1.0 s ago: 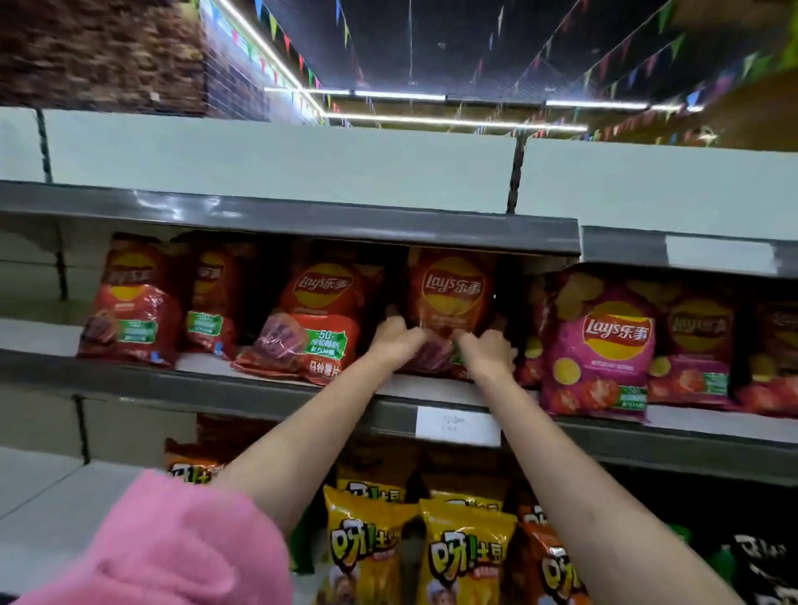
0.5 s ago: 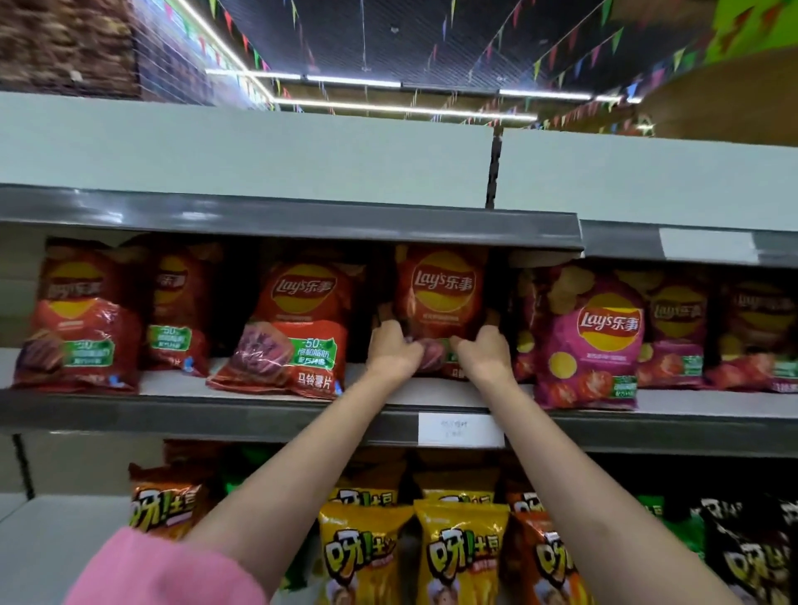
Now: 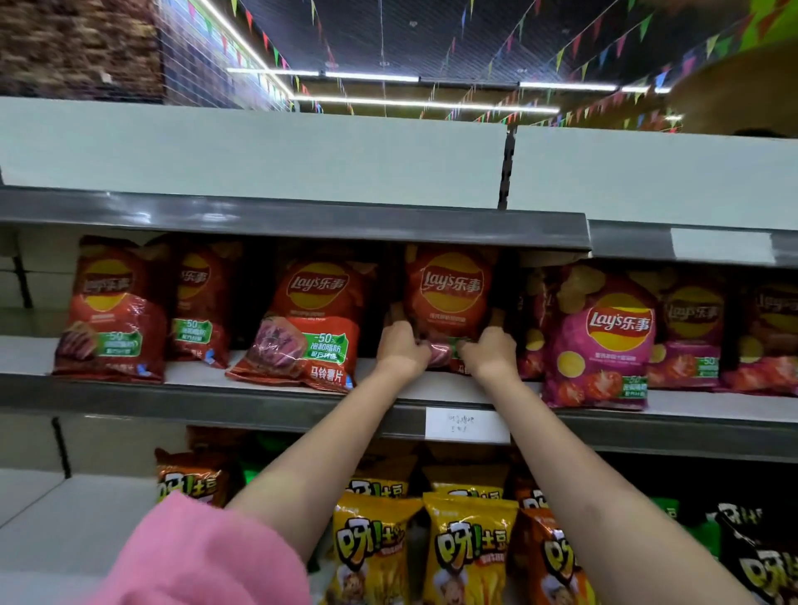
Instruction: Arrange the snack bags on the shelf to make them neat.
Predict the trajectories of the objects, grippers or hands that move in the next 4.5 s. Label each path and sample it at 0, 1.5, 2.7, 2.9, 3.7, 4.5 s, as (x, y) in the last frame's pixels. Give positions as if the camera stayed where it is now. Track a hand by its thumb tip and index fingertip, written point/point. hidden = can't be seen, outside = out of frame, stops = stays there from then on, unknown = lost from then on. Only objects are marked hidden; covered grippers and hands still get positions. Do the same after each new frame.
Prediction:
red Lay's chip bag: (308, 321) (327, 299) (308, 300) (324, 300) stops
red Lay's chip bag: (112, 311) (112, 311) (112, 311) (112, 311) (112, 311) (147, 305)
left hand: (424, 341)/(407, 321) (313, 331)/(283, 302) (285, 330)/(256, 301) (309, 333)/(293, 317) (213, 284)/(205, 271) (144, 279)/(134, 275)
right hand: (455, 344)/(483, 328) (335, 334)/(362, 322) (298, 322)/(359, 317) (312, 330)/(354, 310) (234, 315)/(258, 290) (141, 310)/(199, 291)

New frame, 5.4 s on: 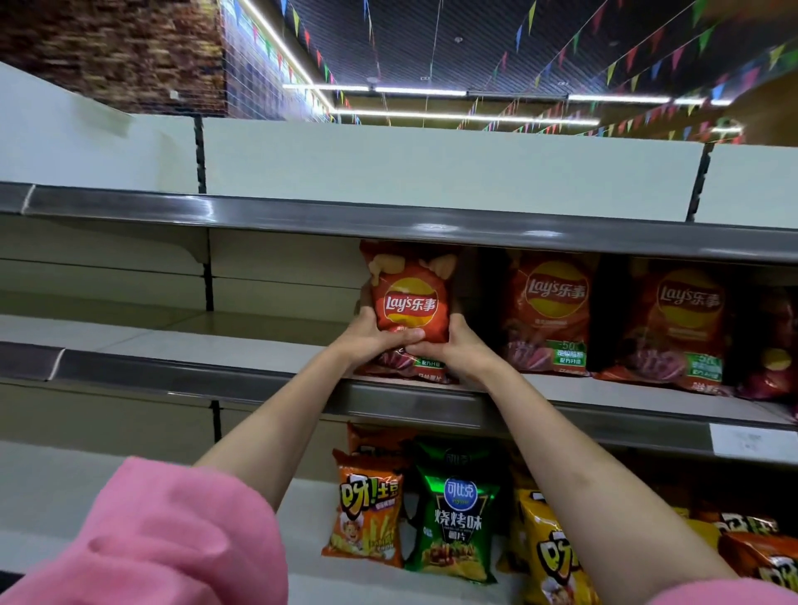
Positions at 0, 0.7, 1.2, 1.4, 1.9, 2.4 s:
left hand: (435, 332)/(391, 312) (396, 373)/(377, 313) (394, 360)/(363, 309) (372, 291)/(347, 284) (369, 286)/(358, 280) (443, 302)/(434, 288)
right hand: (398, 350)/(430, 322) (420, 381)/(440, 331) (417, 275)/(445, 279) (431, 277)/(448, 284) (432, 276)/(452, 281) (493, 313)/(513, 308)

